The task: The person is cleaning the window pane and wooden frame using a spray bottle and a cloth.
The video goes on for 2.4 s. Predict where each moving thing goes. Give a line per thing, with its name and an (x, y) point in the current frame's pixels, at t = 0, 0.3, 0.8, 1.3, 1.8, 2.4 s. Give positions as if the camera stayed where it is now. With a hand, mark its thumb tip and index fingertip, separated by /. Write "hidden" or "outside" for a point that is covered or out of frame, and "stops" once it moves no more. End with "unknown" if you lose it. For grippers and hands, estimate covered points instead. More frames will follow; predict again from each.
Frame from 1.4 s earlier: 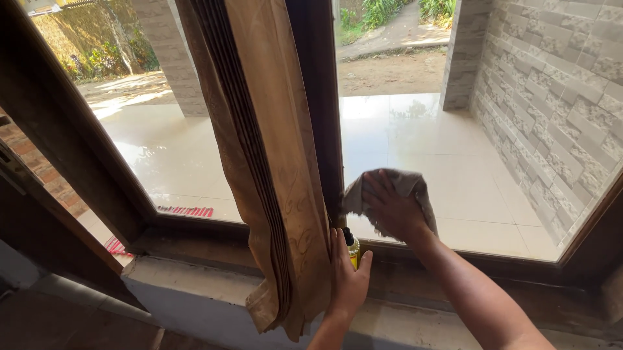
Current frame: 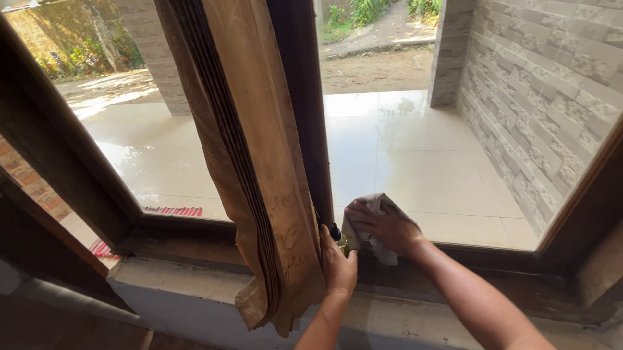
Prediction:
grey-brown cleaning cloth: (376, 225) (406, 178) (399, 221) (452, 161) (455, 207) (528, 174)
yellow spray bottle with black nozzle: (340, 245) (339, 248) (355, 242) (374, 240) (376, 234) (379, 234)
left hand: (354, 249)/(320, 226) (352, 251)/(323, 231) (368, 247)/(345, 226) (390, 243)/(366, 218) (393, 238)/(367, 212) (396, 238)/(371, 212)
right hand: (377, 232)/(352, 222) (392, 191)/(377, 175) (391, 227)/(374, 215) (435, 175)/(431, 150) (437, 209)/(441, 190) (483, 175)/(509, 152)

